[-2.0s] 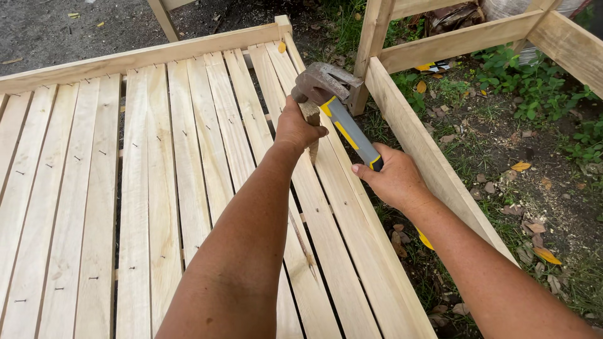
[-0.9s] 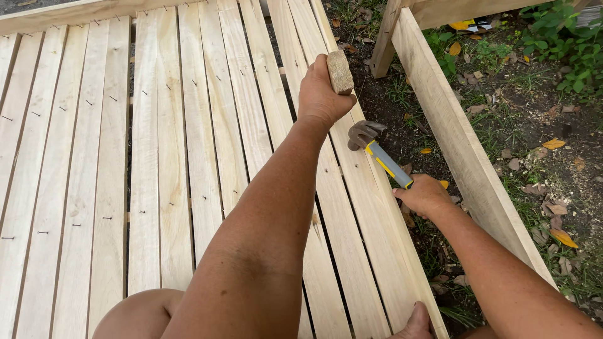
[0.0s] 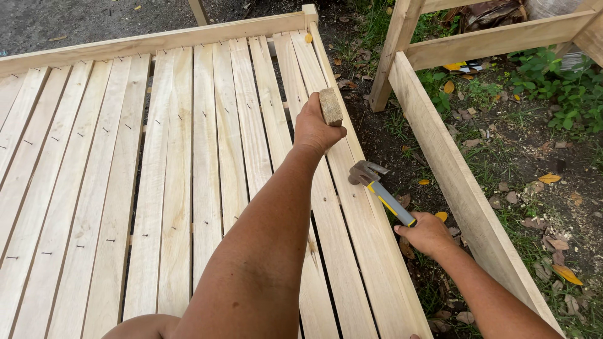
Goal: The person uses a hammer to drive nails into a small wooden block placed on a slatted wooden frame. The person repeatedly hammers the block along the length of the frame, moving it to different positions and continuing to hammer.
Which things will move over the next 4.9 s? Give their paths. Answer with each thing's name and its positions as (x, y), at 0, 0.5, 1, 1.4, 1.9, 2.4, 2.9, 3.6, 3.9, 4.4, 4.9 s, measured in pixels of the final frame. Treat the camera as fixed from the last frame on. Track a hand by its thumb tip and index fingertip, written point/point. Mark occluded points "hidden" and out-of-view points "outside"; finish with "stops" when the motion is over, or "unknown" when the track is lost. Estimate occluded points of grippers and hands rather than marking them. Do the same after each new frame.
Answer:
claw hammer with grey and yellow handle: (392, 204) (400, 215) (400, 205) (397, 210) (397, 204) (400, 196) (397, 194) (394, 212) (393, 209) (393, 207) (385, 192)
tapered wooden block: (331, 111) (331, 110) (332, 112) (332, 114) (332, 114) (332, 115) (335, 117) (362, 113) (327, 111) (311, 121) (335, 132)
left hand: (343, 129)/(327, 102) (342, 129)/(326, 103) (342, 131)/(328, 108) (342, 133)/(327, 107) (342, 133)/(328, 107) (342, 135)/(328, 107) (343, 136)/(327, 108) (367, 133)/(352, 100) (344, 117)/(321, 92) (327, 124)/(306, 101) (353, 147)/(330, 113)
right hand: (396, 230)/(403, 225) (407, 239)/(411, 233) (402, 229)/(406, 226) (403, 234)/(406, 227) (405, 230)/(406, 224) (401, 226)/(407, 222) (398, 228)/(403, 222) (406, 243)/(409, 232) (406, 244)/(408, 232) (405, 241)/(405, 233) (383, 221)/(396, 226)

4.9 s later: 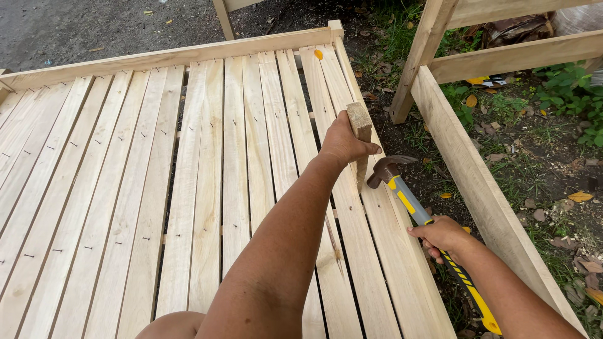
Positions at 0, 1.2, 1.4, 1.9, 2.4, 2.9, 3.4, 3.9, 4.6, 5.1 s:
claw hammer with grey and yellow handle: (411, 202) (409, 205) (398, 208) (399, 222) (405, 230) (398, 230) (391, 231) (391, 230) (393, 221) (391, 227)
left hand: (380, 154)/(357, 121) (378, 152)/(355, 120) (383, 143)/(354, 108) (375, 132)/(346, 98) (376, 131)/(347, 98) stops
right hand: (409, 231)/(423, 236) (391, 231)/(405, 239) (388, 239)/(402, 247) (398, 247)/(407, 243) (400, 249)/(407, 244) (402, 252)/(409, 241) stops

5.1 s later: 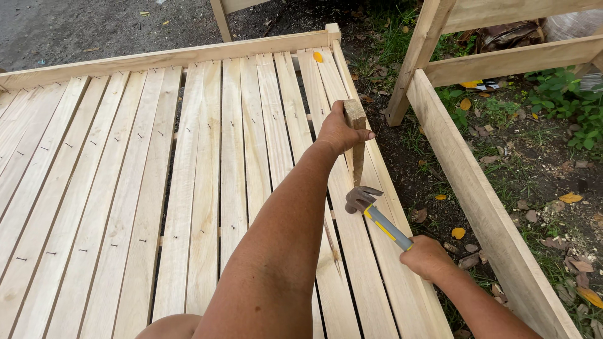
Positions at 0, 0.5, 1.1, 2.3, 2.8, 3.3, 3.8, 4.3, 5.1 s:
claw hammer with grey and yellow handle: (389, 228) (391, 228) (390, 226) (388, 221) (374, 188) (350, 137) (339, 162) (341, 168) (345, 171)
tapered wooden block: (357, 137) (357, 137) (315, 111) (285, 127) (273, 134) (293, 133) (296, 152) (297, 155) (297, 149)
left hand: (376, 136)/(348, 103) (376, 137)/(348, 104) (337, 110)/(314, 74) (301, 129)/(275, 93) (285, 135)/(262, 100) (307, 140)/(288, 105) (307, 149)/(295, 114) (307, 152)/(294, 118) (308, 154)/(295, 118)
right hand: (403, 255)/(404, 245) (410, 259)/(410, 247) (407, 258)/(410, 247) (396, 252)/(405, 245) (370, 220)/(379, 221) (337, 177)/(351, 182) (339, 194)/(351, 193) (341, 197)/(354, 199) (345, 202)/(357, 201)

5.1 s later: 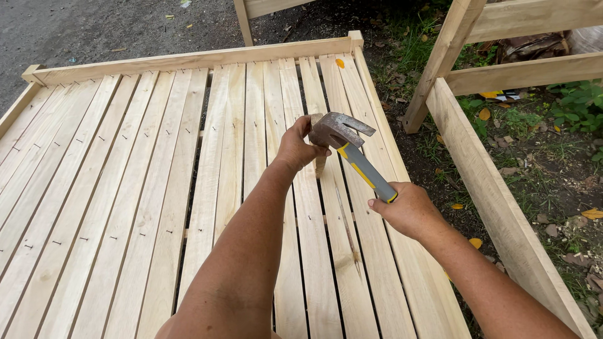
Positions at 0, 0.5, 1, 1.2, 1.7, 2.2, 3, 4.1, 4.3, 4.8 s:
claw hammer with grey and yellow handle: (368, 173) (373, 175) (388, 237) (383, 245) (378, 235) (378, 231) (382, 238) (381, 236) (383, 214) (371, 233)
tapered wooden block: (319, 151) (321, 150) (320, 143) (320, 142) (320, 141) (321, 141) (320, 141) (320, 142) (321, 141) (326, 141)
right hand: (367, 203)/(379, 203) (372, 203)/(383, 201) (392, 262)/(399, 258) (392, 270)/(399, 264) (388, 260)/(396, 254) (391, 258)/(398, 251) (397, 267)/(399, 254) (397, 266)/(400, 257) (389, 247)/(396, 244) (384, 261)/(391, 258)

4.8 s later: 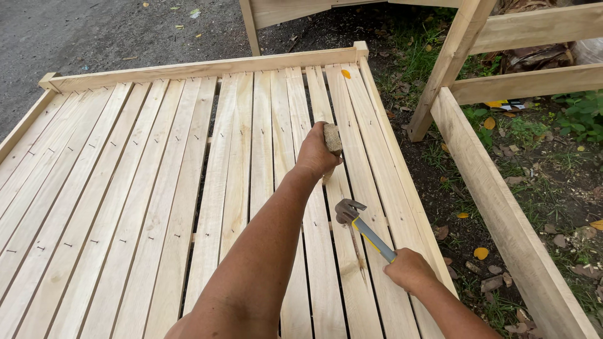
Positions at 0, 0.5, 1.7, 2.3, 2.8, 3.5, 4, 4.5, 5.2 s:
claw hammer with grey and yellow handle: (375, 240) (368, 240) (373, 239) (369, 240) (352, 225) (372, 228) (373, 229) (357, 222) (354, 232)
tapered wooden block: (332, 148) (330, 153) (339, 157) (331, 142) (335, 151) (289, 143) (280, 149) (284, 153) (290, 156)
left hand: (342, 161)/(329, 129) (345, 169)/(329, 134) (351, 179)/(335, 137) (349, 147)/(329, 122) (343, 156)/(334, 134) (301, 147)/(287, 122) (290, 149)/(280, 124) (297, 154)/(283, 129) (303, 158)/(290, 131)
right hand: (388, 269)/(395, 266) (373, 269)/(382, 269) (375, 269)/(384, 271) (370, 267)/(379, 271) (351, 253)/(358, 256) (364, 253)/(374, 261) (368, 257)/(378, 263) (354, 251)/(362, 256) (357, 259)/(365, 258)

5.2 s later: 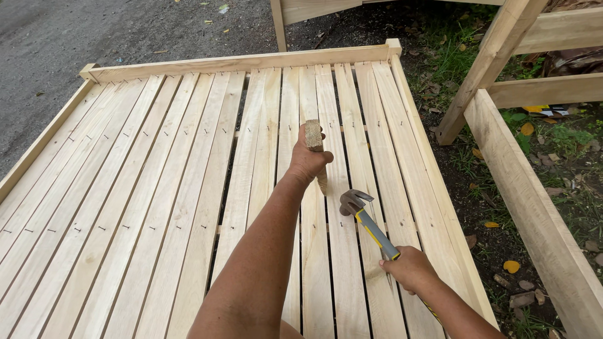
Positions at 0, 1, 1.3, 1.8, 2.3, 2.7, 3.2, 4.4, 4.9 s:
claw hammer with grey and yellow handle: (378, 235) (374, 246) (380, 236) (378, 242) (376, 247) (375, 249) (352, 244) (359, 255) (361, 221)
tapered wooden block: (317, 153) (315, 151) (314, 149) (314, 149) (314, 150) (304, 152) (305, 153) (305, 153) (304, 148)
left hand: (330, 157)/(318, 128) (328, 153)/(316, 127) (328, 152)/(316, 128) (328, 151)/(314, 126) (327, 153)/(313, 126) (318, 155)/(303, 127) stops
right hand: (380, 263)/(388, 263) (380, 270)/(389, 272) (382, 266)/(389, 265) (382, 267)/(389, 267) (383, 270)/(389, 270) (383, 281)/(392, 279) (359, 271)/(367, 268) (368, 287)/(376, 282) (361, 251)/(371, 251)

